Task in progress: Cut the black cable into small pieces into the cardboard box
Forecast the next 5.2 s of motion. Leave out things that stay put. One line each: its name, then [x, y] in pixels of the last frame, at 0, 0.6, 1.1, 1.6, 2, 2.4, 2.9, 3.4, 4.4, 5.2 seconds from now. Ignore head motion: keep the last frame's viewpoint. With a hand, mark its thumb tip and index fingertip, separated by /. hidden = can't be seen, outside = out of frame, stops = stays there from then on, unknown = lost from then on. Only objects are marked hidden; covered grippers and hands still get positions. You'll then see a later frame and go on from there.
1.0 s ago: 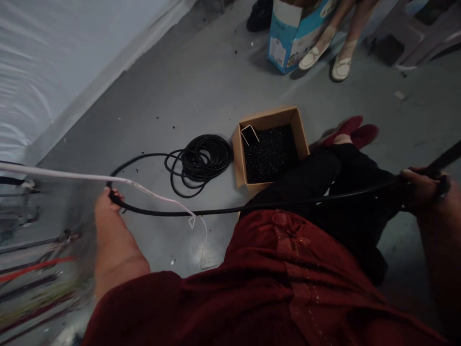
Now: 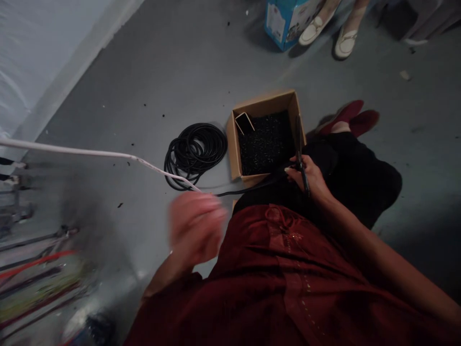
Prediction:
black cable: [193, 165] [200, 153] [201, 148] [203, 149] [206, 146] [209, 144] [210, 143] [209, 144] [205, 147] [209, 145]
large black-handled scissors: [300, 160] [309, 157] [304, 188] [300, 186] [296, 184] [297, 182] [294, 181] [292, 183] [297, 189] [297, 186]
left hand: [245, 213]/[253, 195] [277, 177]/[279, 167] [275, 168]/[276, 161] [277, 170]/[279, 167] [277, 171]/[279, 175] [279, 172]/[279, 178] [279, 173]/[280, 178] [277, 173]/[276, 180] [274, 176]/[278, 175] [274, 172]/[276, 175]
right hand: [287, 169]/[292, 161] [295, 164]/[296, 160] [296, 198]/[298, 184] [293, 199]/[295, 181] [289, 198]/[291, 180] [288, 198]/[292, 178] [286, 195]/[291, 179] [287, 188]/[289, 185] [290, 189]/[294, 191] [290, 198]/[295, 185]

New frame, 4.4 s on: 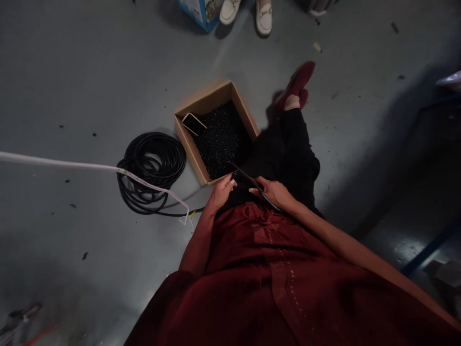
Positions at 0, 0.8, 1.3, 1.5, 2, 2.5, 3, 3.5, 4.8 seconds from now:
left hand: [234, 181]/[238, 177] [232, 179]/[235, 180] [235, 182]/[237, 187] [236, 182]/[238, 187] [235, 183]/[237, 189] [235, 184]/[237, 189] [235, 183]/[237, 188] [236, 183]/[239, 182] [233, 180]/[232, 175]
right hand: [251, 190]/[256, 188] [252, 200]/[255, 183] [251, 201]/[252, 183] [252, 202]/[252, 184] [252, 204]/[251, 185] [252, 205]/[251, 186] [250, 197]/[253, 189] [250, 195]/[256, 192] [256, 199]/[257, 185]

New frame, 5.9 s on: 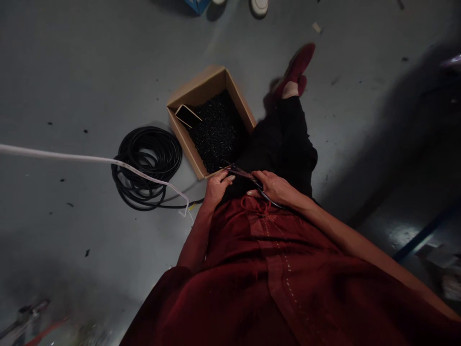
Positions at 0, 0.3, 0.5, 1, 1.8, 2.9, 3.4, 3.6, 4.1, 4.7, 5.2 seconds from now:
large black-handled scissors: [253, 179] [252, 179] [254, 180] [254, 178] [255, 177] [263, 169] [256, 154] [256, 153] [262, 150] [259, 178] [257, 179]
left hand: [234, 176]/[235, 174] [234, 176]/[236, 179] [235, 177]/[237, 178] [232, 180]/[234, 173] [232, 179]/[234, 173] [231, 178]/[234, 170] [239, 184]/[244, 188] [239, 186]/[246, 186] [237, 184]/[244, 181] [229, 181]/[231, 168] [229, 183]/[232, 170]
right hand: [250, 193]/[251, 176] [248, 191]/[252, 179] [248, 188]/[253, 182] [250, 185]/[256, 182] [250, 184]/[257, 181] [256, 180]/[255, 171] [247, 173]/[247, 160] [246, 174]/[246, 160] [252, 165]/[252, 154] [255, 193]/[256, 177] [254, 193]/[255, 177]

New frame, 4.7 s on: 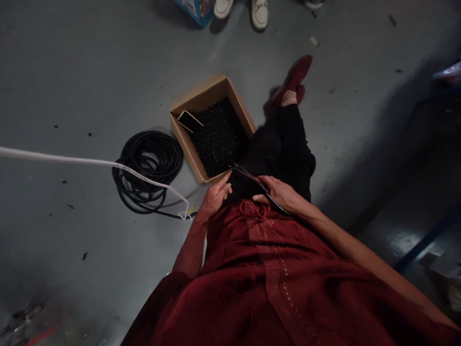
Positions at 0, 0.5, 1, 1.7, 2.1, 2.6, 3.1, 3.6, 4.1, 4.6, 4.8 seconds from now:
left hand: [229, 185]/[231, 172] [229, 188]/[232, 175] [228, 188]/[233, 176] [229, 188]/[232, 177] [228, 187]/[232, 178] [228, 186]/[231, 177] [224, 177]/[228, 171] [229, 179]/[230, 170] [231, 182]/[234, 172] stops
right hand: [255, 197]/[255, 181] [253, 198]/[255, 181] [252, 192]/[254, 182] [251, 192]/[256, 188] [251, 191]/[255, 187] [251, 190]/[257, 187] [261, 186]/[264, 178] [257, 196]/[258, 182] stops

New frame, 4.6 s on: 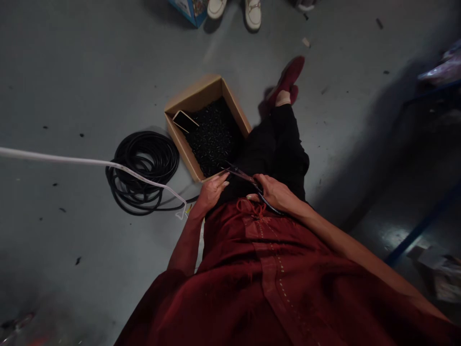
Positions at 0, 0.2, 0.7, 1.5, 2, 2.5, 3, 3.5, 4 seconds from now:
right hand: [250, 196]/[252, 181] [249, 197]/[252, 180] [247, 195]/[250, 183] [249, 186]/[251, 182] [250, 179]/[254, 179] [245, 193]/[248, 178] [245, 194]/[248, 179] [245, 195]/[248, 181] [241, 197]/[244, 178]

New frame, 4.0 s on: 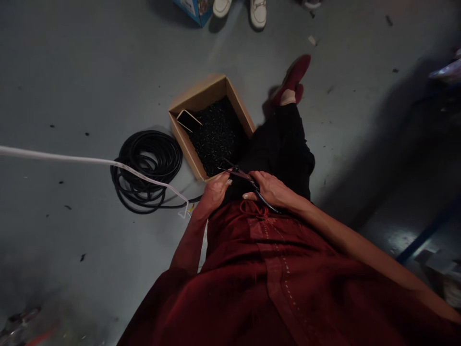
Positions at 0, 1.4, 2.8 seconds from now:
right hand: [245, 197]/[248, 178] [247, 190]/[253, 186] [251, 195]/[253, 184]

